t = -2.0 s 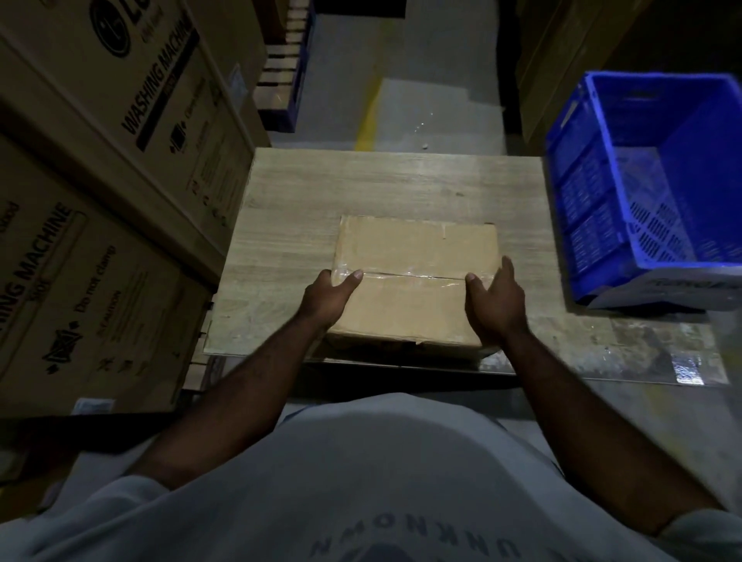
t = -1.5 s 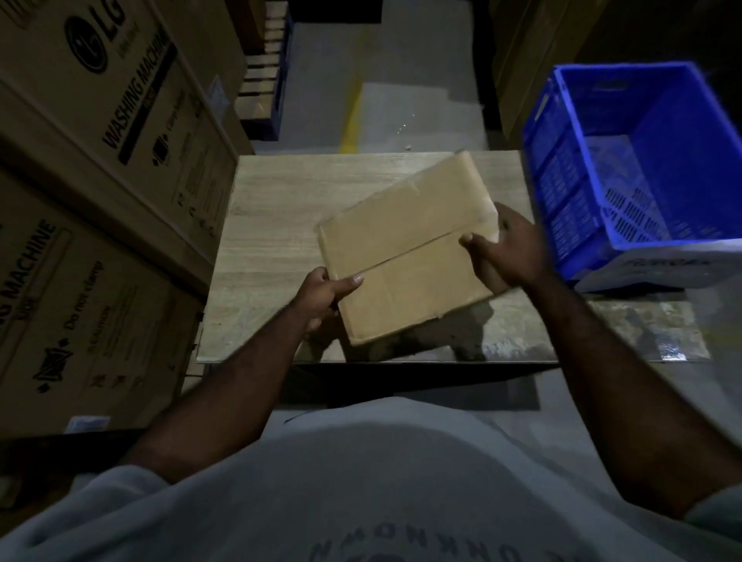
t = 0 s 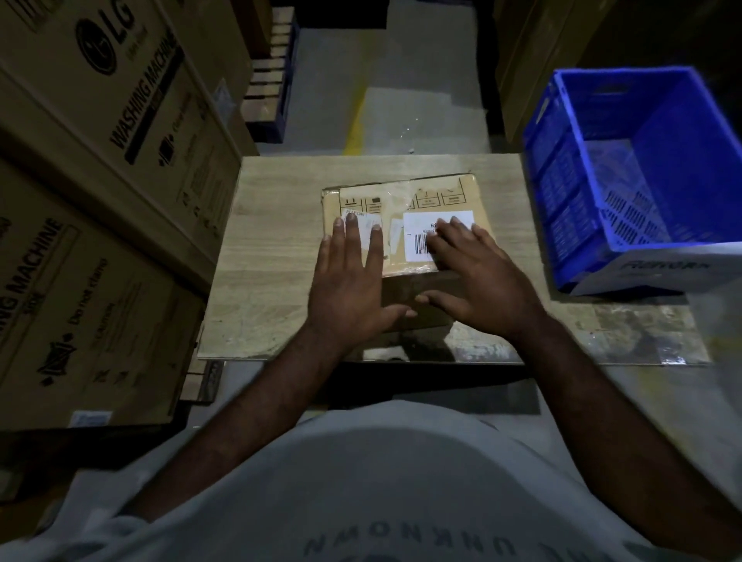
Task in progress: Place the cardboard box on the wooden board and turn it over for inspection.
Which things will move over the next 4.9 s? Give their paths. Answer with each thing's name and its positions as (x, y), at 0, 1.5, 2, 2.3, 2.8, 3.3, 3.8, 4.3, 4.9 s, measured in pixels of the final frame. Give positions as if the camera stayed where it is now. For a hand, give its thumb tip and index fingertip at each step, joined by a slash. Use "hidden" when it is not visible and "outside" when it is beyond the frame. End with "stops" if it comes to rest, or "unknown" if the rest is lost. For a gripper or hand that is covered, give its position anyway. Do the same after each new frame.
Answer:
brown PICO cardboard box with barcode labels and a torn hole: (406, 249) (408, 252) (401, 248) (396, 247) (410, 251) (458, 235) (417, 244) (421, 259) (420, 259)
left hand: (415, 304)/(371, 224) (396, 222)/(354, 180) (392, 219)/(349, 180) (354, 196)/(329, 185) (327, 224)/(355, 235) (381, 262)/(376, 280) (350, 234)/(325, 240) (357, 252)/(336, 255) (359, 252)/(315, 227)
right hand: (422, 292)/(433, 231) (424, 230)/(443, 193) (417, 210)/(447, 170) (393, 232)/(412, 179) (338, 290)/(329, 247) (437, 250)/(448, 200) (494, 253)/(514, 205) (502, 278)/(518, 239) (501, 271)/(510, 228)

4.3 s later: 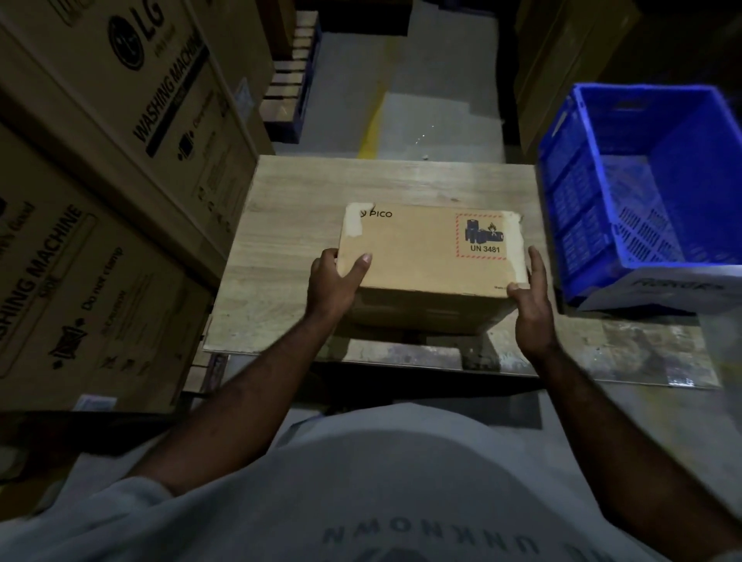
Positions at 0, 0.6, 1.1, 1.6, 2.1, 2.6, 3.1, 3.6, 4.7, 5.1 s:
brown PICO cardboard box with barcode labels and a torn hole: (429, 264) (428, 265) (427, 264) (425, 263) (432, 260) (383, 225) (415, 241) (414, 245) (416, 242) (417, 240)
left hand: (366, 254)/(345, 256) (368, 254)/(326, 227) (392, 244)/(372, 209) (359, 238)/(331, 226) (381, 294)/(351, 251) (392, 254)/(398, 177) (439, 292)/(452, 224) (394, 276)/(374, 206) (423, 201)/(400, 158) (421, 197)/(399, 161)
right hand: (509, 287)/(528, 249) (509, 280)/(519, 239) (469, 246)/(482, 212) (480, 251)/(497, 221) (496, 268)/(510, 240) (461, 278)/(468, 250) (502, 248)/(492, 234) (434, 273)/(453, 226) (440, 202)/(474, 171) (437, 205)/(475, 174)

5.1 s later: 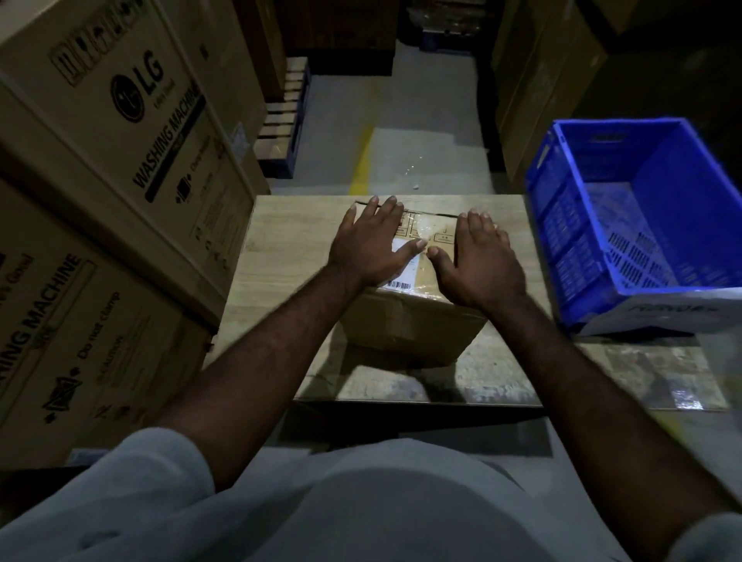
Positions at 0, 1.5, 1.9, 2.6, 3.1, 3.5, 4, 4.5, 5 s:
brown PICO cardboard box with barcode labels and a torn hole: (417, 278) (415, 282) (388, 263) (422, 288) stops
left hand: (419, 238)/(395, 203) (357, 278)/(365, 270) (395, 255)/(367, 212) (428, 347)/(451, 293) (392, 325)/(376, 257) (392, 330)/(376, 261) (405, 297)/(379, 255) (395, 263)/(382, 229) (388, 261)/(374, 231)
right hand: (434, 245)/(469, 213) (405, 301)/(438, 249) (416, 291)/(452, 233) (480, 335)/(494, 288) (446, 318)/(480, 257) (444, 333)/(477, 269) (437, 299)/(474, 262) (440, 263)/(475, 231) (448, 259)/(473, 231)

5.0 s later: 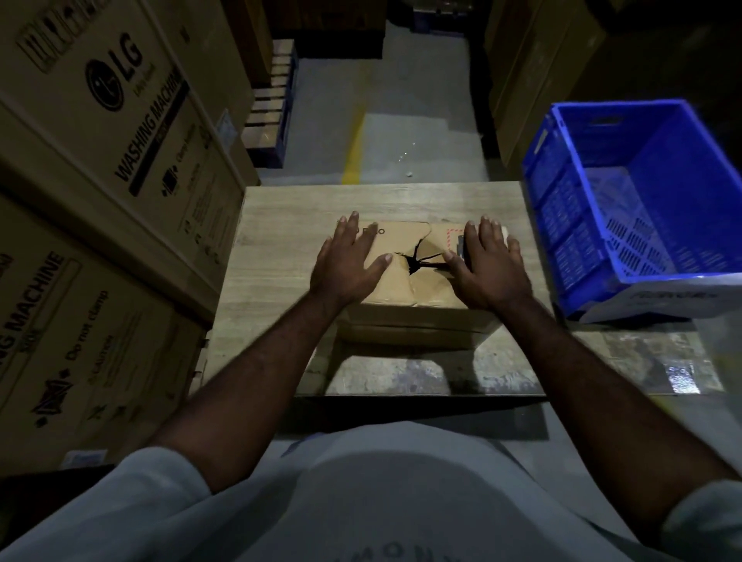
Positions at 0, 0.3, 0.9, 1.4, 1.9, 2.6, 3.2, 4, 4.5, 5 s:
brown PICO cardboard box with barcode labels and a torn hole: (417, 282) (419, 281) (417, 281) (426, 265) (401, 249) (449, 257) (480, 270) (471, 279) (461, 292) (445, 308)
left hand: (387, 254)/(371, 222) (371, 290)/(331, 256) (373, 328)/(349, 307) (379, 311)/(343, 265) (393, 297)/(375, 222) (413, 268)/(394, 231) (446, 273)/(389, 229) (447, 273)/(379, 228) (444, 275)/(390, 230) (485, 331)/(390, 307)
right hand: (448, 251)/(473, 221) (439, 285)/(456, 241) (453, 317)/(482, 276) (470, 316)/(495, 278) (458, 325)/(486, 293) (489, 257)/(523, 215) (513, 286)/(570, 245) (513, 290)/(536, 223) (519, 319)/(533, 272) (532, 304)/(551, 266)

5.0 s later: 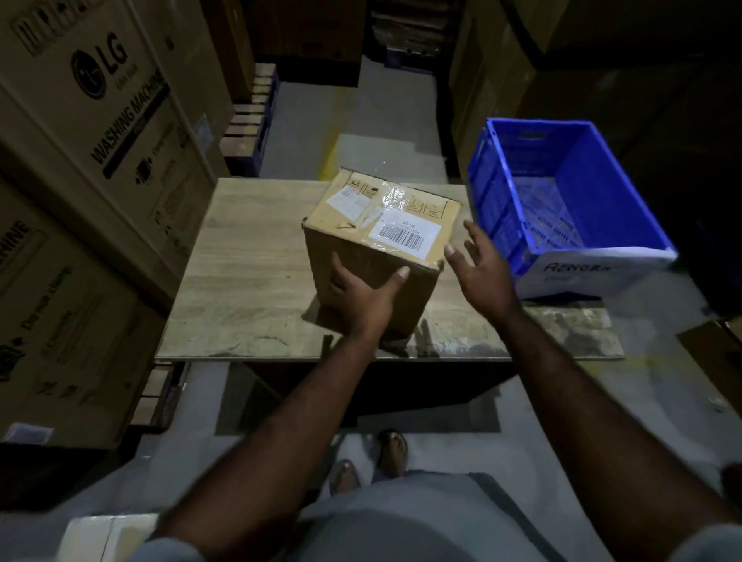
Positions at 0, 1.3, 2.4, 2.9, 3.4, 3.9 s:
brown PICO cardboard box with barcode labels and a torn hole: (378, 253) (448, 224) (438, 207) (442, 193) (532, 39) (628, 62)
left hand: (408, 269)/(333, 255) (436, 214)/(372, 218) (436, 218)/(390, 199) (428, 186)/(391, 178) (511, 19)/(472, 9) (599, 41)/(590, 38)
right hand: (445, 247)/(463, 221) (469, 248)/(474, 246) (491, 177)/(494, 179) (499, 167)/(493, 157) (608, 33)/(605, 21) (712, 40)/(704, 33)

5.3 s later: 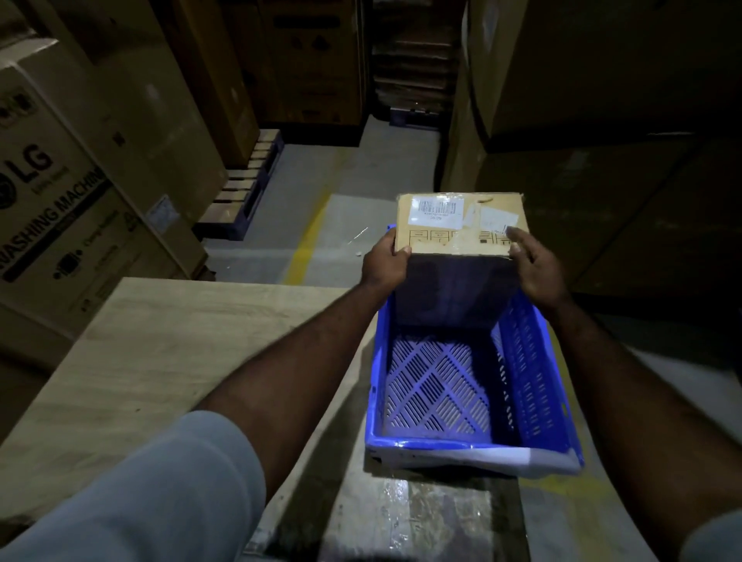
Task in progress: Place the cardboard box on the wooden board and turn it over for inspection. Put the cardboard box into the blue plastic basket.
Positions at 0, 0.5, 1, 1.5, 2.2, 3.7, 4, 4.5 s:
left hand: (406, 252)/(406, 232) (416, 305)/(408, 256) (380, 385)/(370, 343) (310, 433)/(297, 387) outside outside outside outside
right hand: (510, 249)/(507, 232) (495, 280)/(517, 236) (431, 368)/(439, 324) (346, 409)/(347, 361) outside outside outside outside

